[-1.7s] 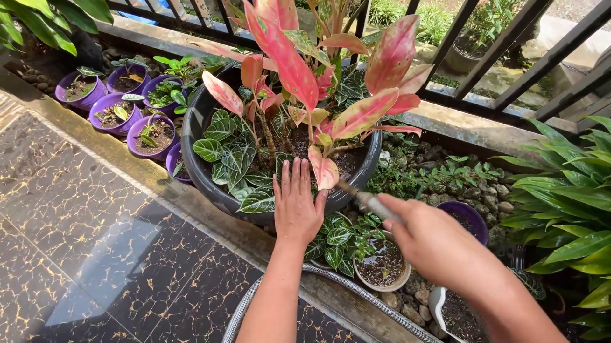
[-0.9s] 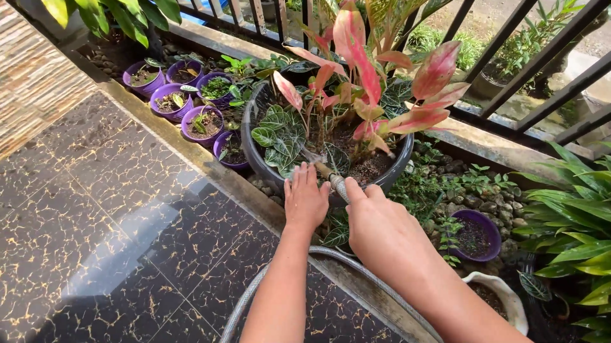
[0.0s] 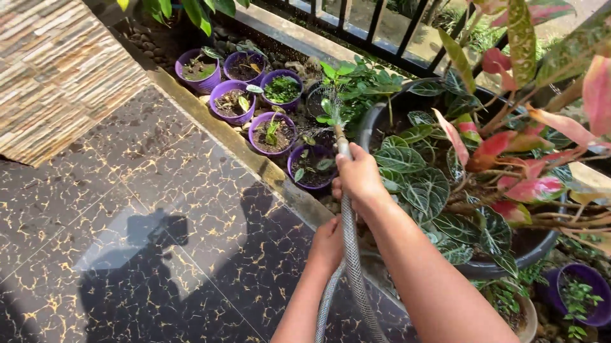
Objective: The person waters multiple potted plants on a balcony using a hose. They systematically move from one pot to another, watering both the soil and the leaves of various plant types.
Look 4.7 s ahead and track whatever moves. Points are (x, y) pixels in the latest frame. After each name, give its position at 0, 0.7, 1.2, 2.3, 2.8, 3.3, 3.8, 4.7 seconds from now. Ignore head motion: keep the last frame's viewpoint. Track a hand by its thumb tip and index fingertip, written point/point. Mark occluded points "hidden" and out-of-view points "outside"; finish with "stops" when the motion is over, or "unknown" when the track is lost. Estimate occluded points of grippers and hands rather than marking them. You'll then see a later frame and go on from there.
silver braided garden hose with brass nozzle: (347, 191) (293, 174) (254, 123) (186, 18) outside (159, 2) outside outside
left hand: (348, 215)/(352, 216) (277, 191)/(275, 180) (276, 189)/(269, 176) (272, 184)/(272, 175) (218, 162)/(213, 150) unknown
right hand: (341, 156)/(352, 149) (283, 155)/(293, 143) (235, 101)/(243, 91) outside outside outside outside outside

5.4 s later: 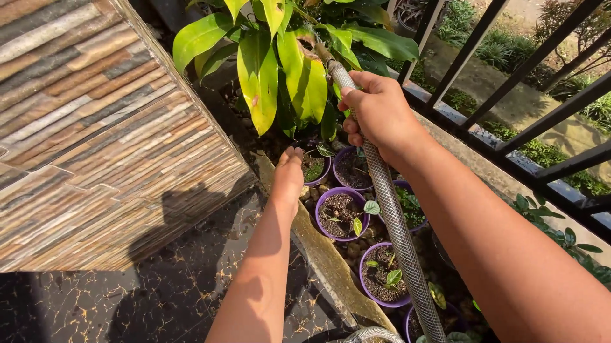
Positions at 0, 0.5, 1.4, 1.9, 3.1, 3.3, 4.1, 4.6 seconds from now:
silver braided garden hose with brass nozzle: (376, 167) (367, 188) (408, 195) (398, 195) outside outside outside outside
left hand: (298, 150)/(291, 149) (288, 147)/(279, 143) (298, 167)/(287, 158) (294, 178)/(284, 170) (334, 246)/(333, 240) (357, 261)/(353, 253) (412, 311)/(407, 302) (415, 332)/(408, 317)
right hand: (346, 90)/(352, 76) (339, 125)/(349, 108) (377, 116)/(391, 88) (362, 110)/(367, 84) (417, 289)/(416, 276) (431, 319)/(430, 301) outside outside

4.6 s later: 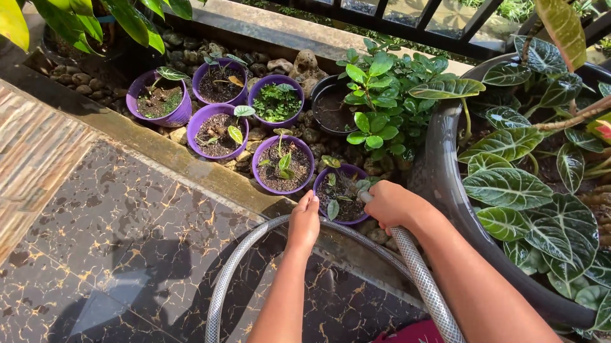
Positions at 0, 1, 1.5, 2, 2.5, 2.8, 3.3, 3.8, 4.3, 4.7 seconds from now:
silver braided garden hose with brass nozzle: (402, 240) (413, 236) (447, 197) (473, 130) (468, 112) (453, 114) (351, 118) (324, 129) (269, 137) (336, 154)
left hand: (317, 198)/(313, 193) (319, 206)/(316, 200) (320, 205)/(318, 199) (315, 199)/(312, 192) (300, 198)/(298, 192) (287, 193)/(286, 187) (270, 193)/(270, 184) (266, 193)/(267, 185) stops
right hand: (368, 211)/(372, 198) (380, 203)/(380, 206) (410, 164)/(410, 166) (431, 103)/(440, 125) (449, 87)/(443, 108) (408, 91)/(422, 115) (310, 105)/(324, 119) (285, 119)/(296, 130) (216, 121)/(229, 132) (293, 148)/(307, 156)

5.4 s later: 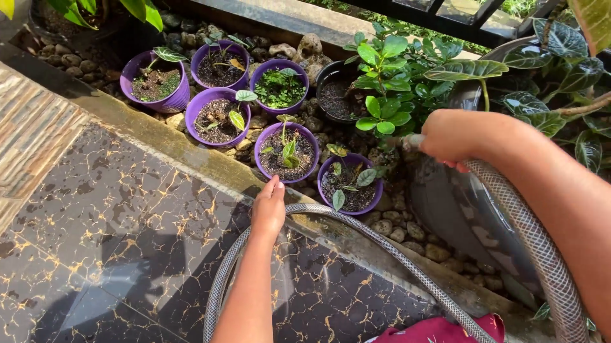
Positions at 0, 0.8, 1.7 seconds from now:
silver braided garden hose with brass nozzle: (482, 171) (500, 138) outside
left hand: (279, 183)/(278, 177) (296, 173)/(291, 166) (437, 188)/(421, 178)
right hand: (449, 150)/(451, 170) (471, 103)/(476, 134) outside

